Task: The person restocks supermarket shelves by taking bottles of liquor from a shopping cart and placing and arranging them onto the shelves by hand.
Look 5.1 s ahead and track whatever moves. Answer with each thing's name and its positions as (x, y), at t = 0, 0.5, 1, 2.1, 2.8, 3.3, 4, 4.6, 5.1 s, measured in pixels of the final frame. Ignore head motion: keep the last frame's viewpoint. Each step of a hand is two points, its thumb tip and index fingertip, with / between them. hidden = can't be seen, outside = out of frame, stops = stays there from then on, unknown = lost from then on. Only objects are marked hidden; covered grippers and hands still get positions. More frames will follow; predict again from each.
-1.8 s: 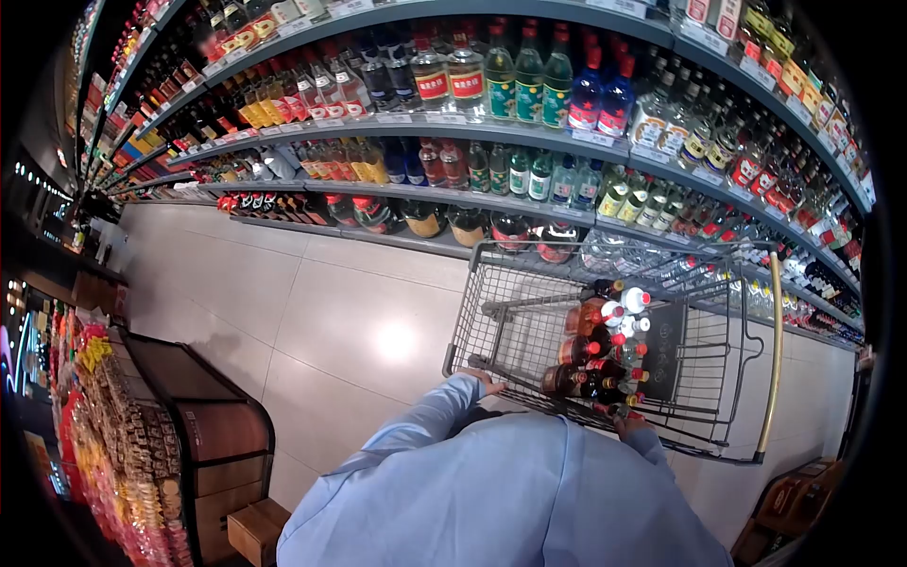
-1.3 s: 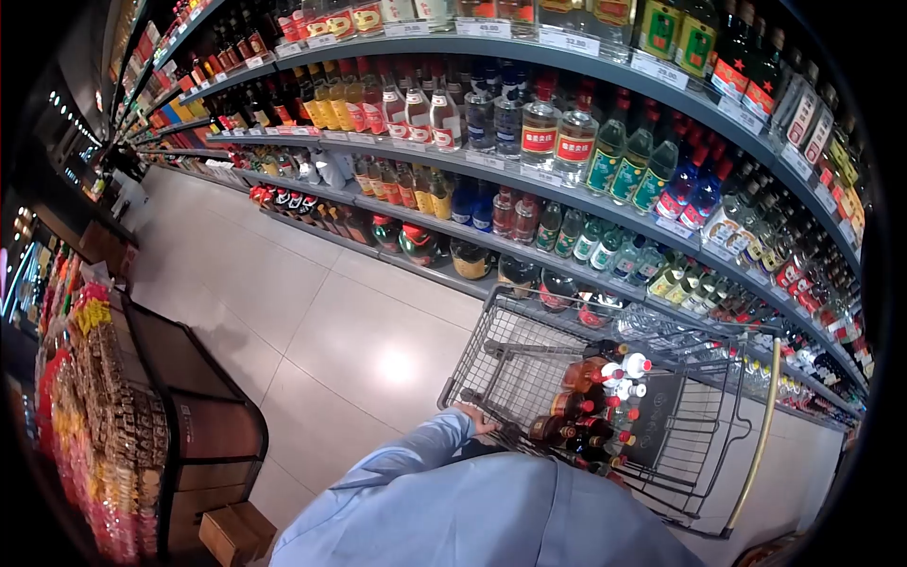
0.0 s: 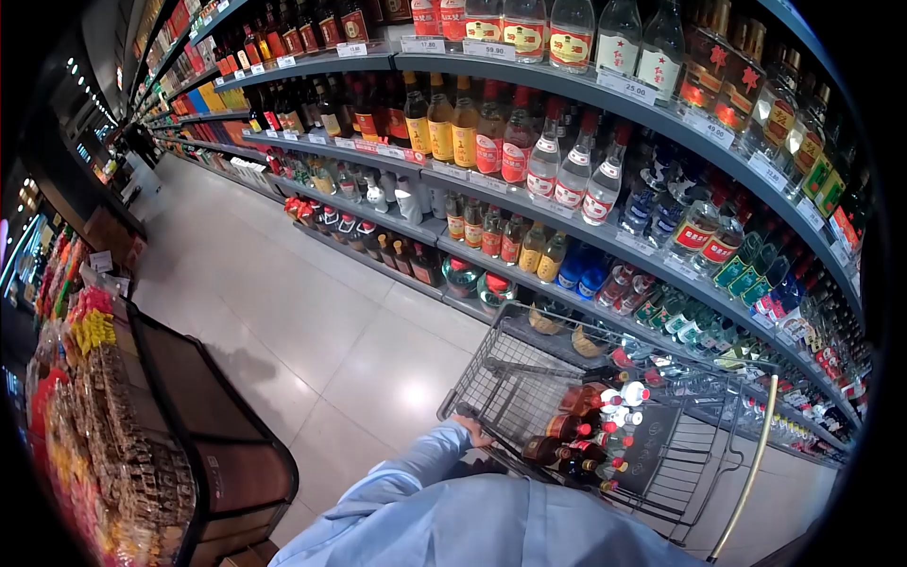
wire shopping cart: (607, 425) (545, 396) (491, 372) (468, 347) (494, 336) stops
gold-capped liquor bottle with maroon label: (546, 452) (546, 452) (546, 452) (546, 452) (439, 385) (428, 361) (353, 275) (289, 161) (270, 128)
left hand: (494, 441)/(473, 435) (435, 407)/(422, 401) (386, 384)/(375, 381) (371, 365)/(374, 355) (384, 340)/(392, 339) (382, 341)/(398, 331) (337, 281)/(382, 271) (279, 167)/(303, 148) (261, 136)/(283, 122)
right hand: (595, 500)/(596, 503) (537, 476)/(540, 480) (484, 456)/(495, 464) (454, 416)/(459, 421) (452, 385)/(458, 390) (439, 362)/(445, 366) (400, 245)/(412, 241) (298, 150)/(316, 137) (273, 115)/(289, 103)

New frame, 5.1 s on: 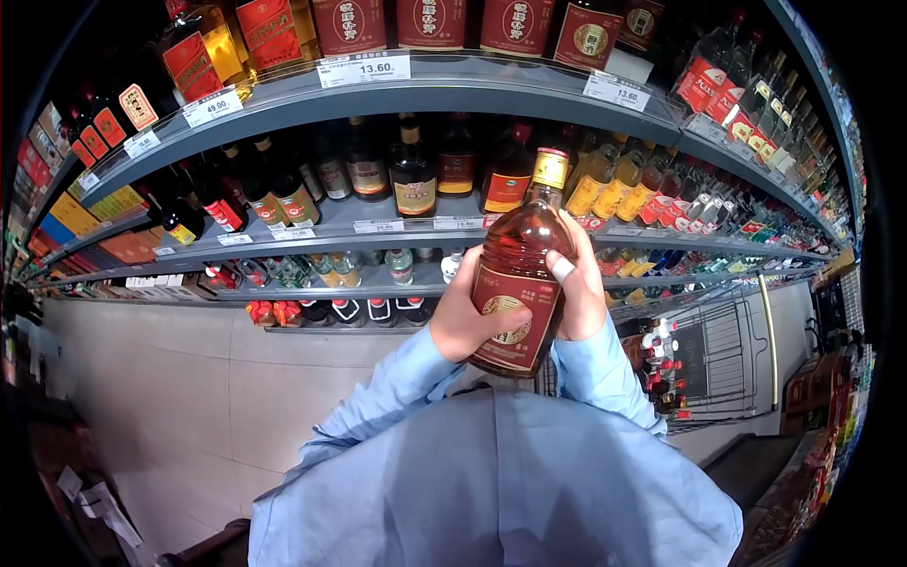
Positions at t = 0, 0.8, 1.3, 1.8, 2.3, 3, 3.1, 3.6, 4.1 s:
gold-capped liquor bottle with maroon label: (520, 283) (649, 169) (661, 152) (661, 137) (665, 137) (686, 124) (705, 110) (712, 47) (689, 41)
left hand: (529, 317)/(506, 249) (650, 215)/(618, 144) (664, 189)/(631, 130) (662, 174)/(630, 121) (666, 178)/(633, 120) (684, 166)/(640, 98) (696, 157)/(661, 78) (699, 78)/(664, 9) (683, 67)/(643, 6)
right hand: (550, 256)/(552, 209) (663, 172)/(656, 127) (674, 144)/(662, 112) (674, 128)/(657, 96) (679, 134)/(661, 96) (701, 131)/(679, 80) (717, 121)/(700, 72) (705, 34)/(716, 13) (684, 20)/(691, 7)

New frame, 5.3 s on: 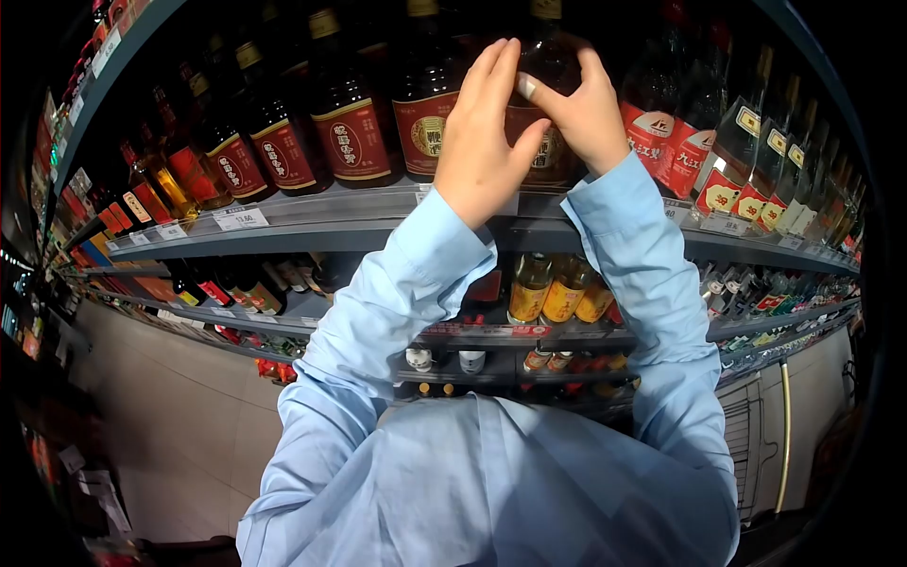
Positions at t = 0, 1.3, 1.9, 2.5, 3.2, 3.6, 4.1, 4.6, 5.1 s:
left hand: (541, 123)/(519, 50) (437, 114)/(467, 84) (403, 112)/(420, 75) (426, 124)/(433, 77) (517, 159)/(509, 102) (511, 165)/(505, 113) (437, 307)/(438, 295) (361, 412)/(364, 406) (399, 473)/(407, 467)
right hand: (516, 80)/(552, 41) (544, 145)/(572, 60) (552, 150)/(584, 74) (537, 141)/(588, 71) (539, 143)/(581, 62) (540, 132)/(562, 59) (531, 293)/(531, 289) (418, 412)/(413, 417) (434, 481)/(440, 483)

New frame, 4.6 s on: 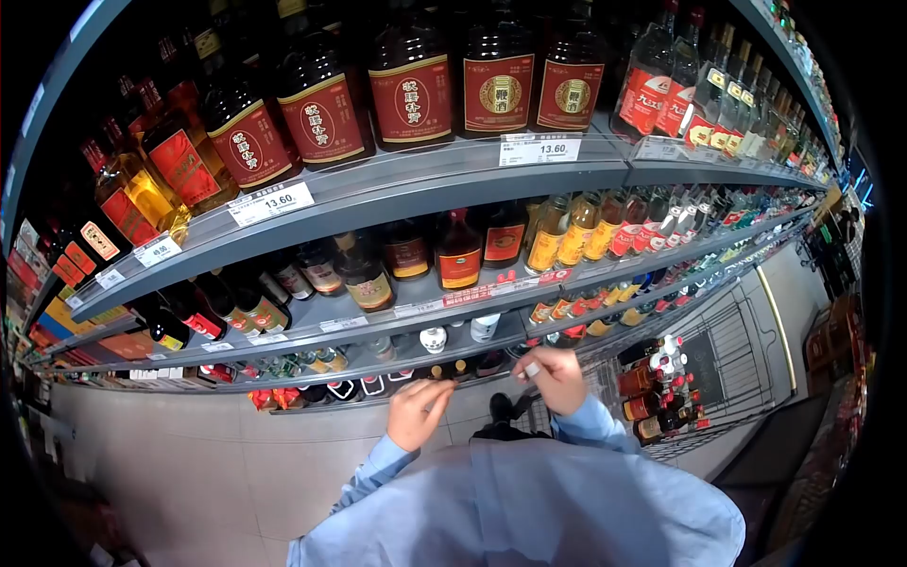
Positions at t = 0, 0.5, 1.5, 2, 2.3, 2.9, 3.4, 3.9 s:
red-capped bottle with red and yellow label: hidden (668, 425) (671, 404) (671, 399) (657, 399) (668, 401) (708, 401) (626, 418)
left hand: (449, 392)/(450, 385) (506, 439)/(512, 429) (620, 444)/(620, 438) (612, 459)/(614, 448) (606, 461)/(607, 449) (619, 430)/(624, 404) (659, 438)/(664, 411) (570, 400)/(594, 402)
right hand: (524, 362)/(517, 371) (543, 431)/(546, 432) (632, 428)/(632, 422) (657, 408)/(678, 392) (653, 395)/(660, 393) (658, 405)/(662, 401) (711, 353)/(715, 345) (627, 328)/(625, 328)

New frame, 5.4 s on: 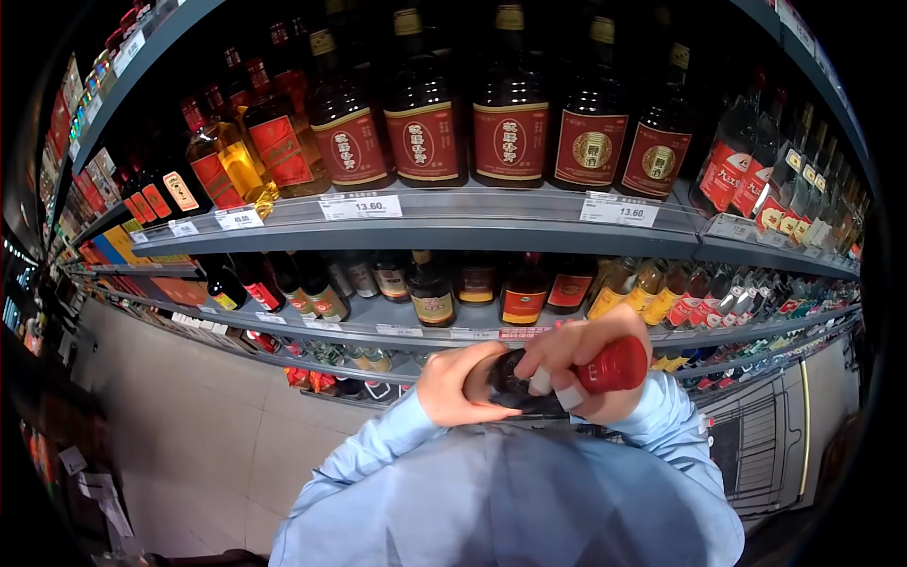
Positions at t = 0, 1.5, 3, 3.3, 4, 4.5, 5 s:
red-capped bottle with red and yellow label: (536, 377) (478, 328) (475, 295) stops
left hand: (512, 409)/(503, 343) (469, 335)/(455, 295) (458, 321)/(451, 300) (453, 324)/(451, 303) (427, 306)/(399, 275) (431, 311)/(406, 282) (460, 302)/(463, 274)
right hand: (550, 382)/(578, 354) (451, 356)/(448, 344) (459, 263)/(468, 249) (459, 253)/(470, 237) (528, 291)/(553, 271) (512, 300)/(549, 277) (501, 300)/(549, 271)

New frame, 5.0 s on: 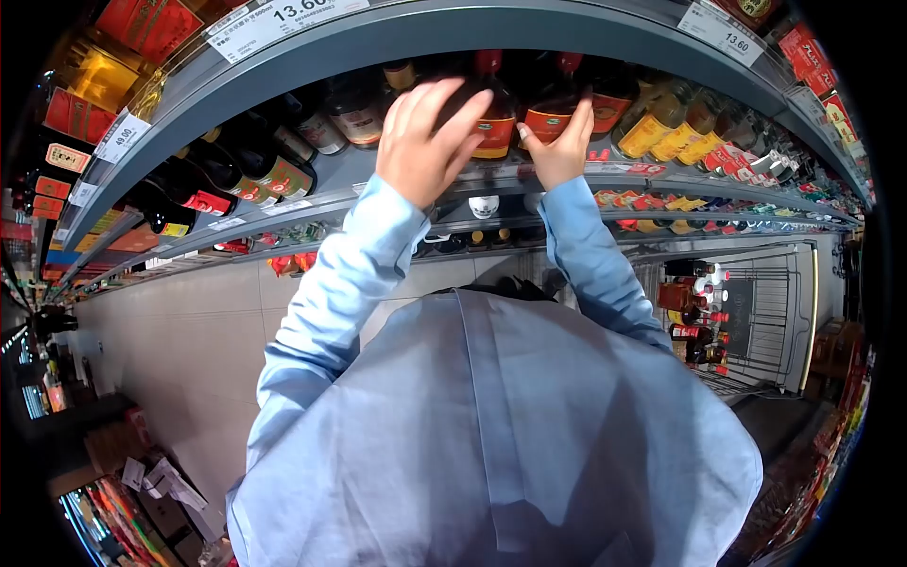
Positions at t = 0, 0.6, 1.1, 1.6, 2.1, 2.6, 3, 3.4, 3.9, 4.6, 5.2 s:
left hand: (476, 137)/(483, 95) (497, 106)/(502, 70) (494, 92)/(516, 59) (488, 86)/(502, 66) (488, 83)/(499, 66) (489, 90)/(501, 72) (488, 93)/(501, 74) (486, 94)/(504, 75) (487, 99)/(507, 75) (477, 98)/(507, 65) (474, 94)/(513, 56)
right hand: (522, 127)/(588, 90) (528, 130)/(590, 90) (531, 133)/(588, 90) (554, 105)/(596, 71) (547, 102)/(577, 71) (550, 103)/(578, 72) (548, 108)/(576, 70) (551, 114)/(577, 71) (559, 114)/(578, 68) stops

